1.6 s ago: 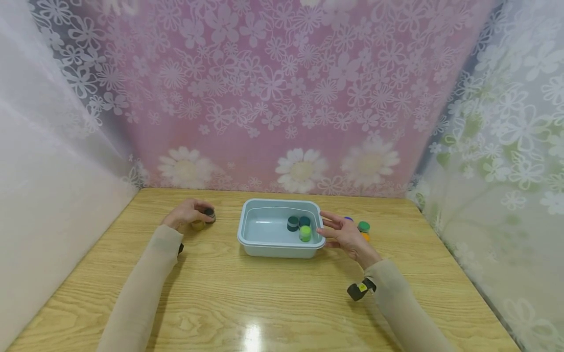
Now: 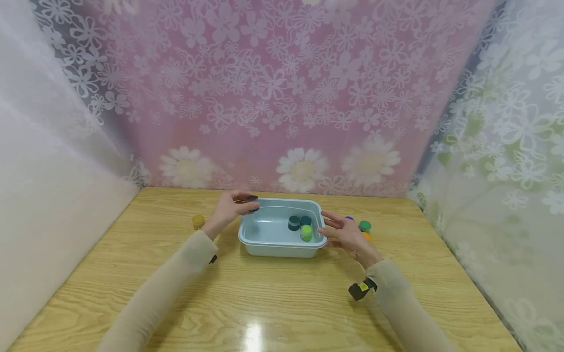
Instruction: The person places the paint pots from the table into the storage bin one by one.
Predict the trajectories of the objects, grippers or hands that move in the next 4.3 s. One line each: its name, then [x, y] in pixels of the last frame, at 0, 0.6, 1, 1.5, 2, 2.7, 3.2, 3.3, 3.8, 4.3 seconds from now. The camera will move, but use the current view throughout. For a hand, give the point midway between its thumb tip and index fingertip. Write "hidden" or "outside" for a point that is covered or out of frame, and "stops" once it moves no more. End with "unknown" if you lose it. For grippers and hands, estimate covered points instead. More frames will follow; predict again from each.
black paint pot: [252, 201] [270, 208] [281, 217] [286, 226] [289, 232] [291, 231] stops
left hand: [263, 200] [280, 208] [291, 218] [296, 227] [299, 230] [297, 230] [297, 224] [296, 220] [295, 211] [283, 205]

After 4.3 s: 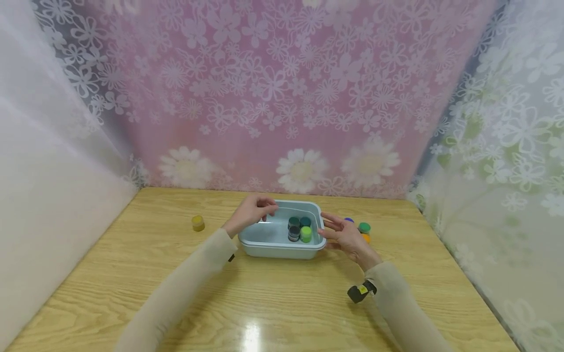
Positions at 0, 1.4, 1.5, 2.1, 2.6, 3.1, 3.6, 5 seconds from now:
ochre yellow paint pot: [197, 223] [197, 223] [197, 223] [197, 223] [198, 222] [201, 220] [211, 212] [249, 204]
left hand: [283, 206] [229, 206] [225, 206] [210, 211] [208, 219] [212, 217] [222, 210] [260, 202]

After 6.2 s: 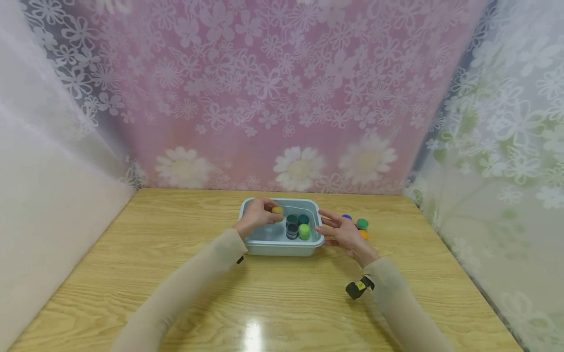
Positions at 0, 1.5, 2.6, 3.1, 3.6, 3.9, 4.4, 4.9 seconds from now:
left hand: [287, 211] [285, 221] [284, 217] [282, 208] [274, 201] [269, 201] [258, 209] [249, 215]
right hand: [323, 218] [323, 217] [323, 218] [323, 218] [323, 218] [324, 218] [339, 218] [356, 218]

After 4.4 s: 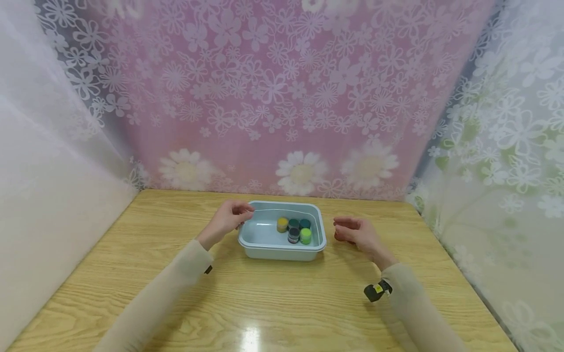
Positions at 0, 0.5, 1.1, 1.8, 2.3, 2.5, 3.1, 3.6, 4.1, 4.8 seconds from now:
orange paint pot: [365, 241] [365, 241] [362, 243] [363, 247] [364, 247] [360, 245] [345, 239] [330, 230] [304, 226] [288, 227]
left hand: [260, 212] [251, 218] stops
right hand: [341, 223] [358, 223] [366, 235] [366, 245] [365, 244] [362, 243] [348, 236] [332, 227] [307, 224] [290, 225]

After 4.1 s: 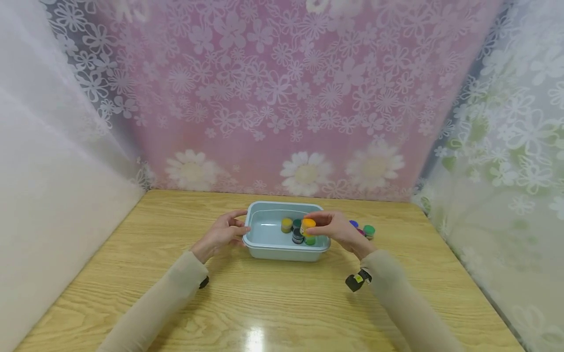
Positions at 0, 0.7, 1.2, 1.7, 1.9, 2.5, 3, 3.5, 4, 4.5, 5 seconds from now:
orange paint pot: [308, 227] [292, 227] [288, 229] [287, 232] stops
right hand: [311, 224] [294, 225] [290, 227] [288, 232] [289, 232] [289, 233] [290, 230] [293, 223] [311, 216] [333, 213] [348, 222]

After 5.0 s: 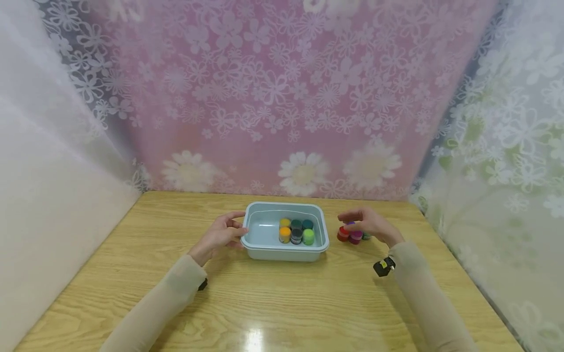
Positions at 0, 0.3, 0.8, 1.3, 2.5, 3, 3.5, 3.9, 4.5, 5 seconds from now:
red paint pot: [343, 234] [343, 234] [341, 237] [341, 238] [337, 230] [336, 223] [323, 216] [313, 217] [295, 215] [273, 214]
right hand: [346, 221] [347, 226] [344, 231] [344, 236] [341, 227] [337, 221] [326, 215] [314, 215] [296, 213] [276, 212]

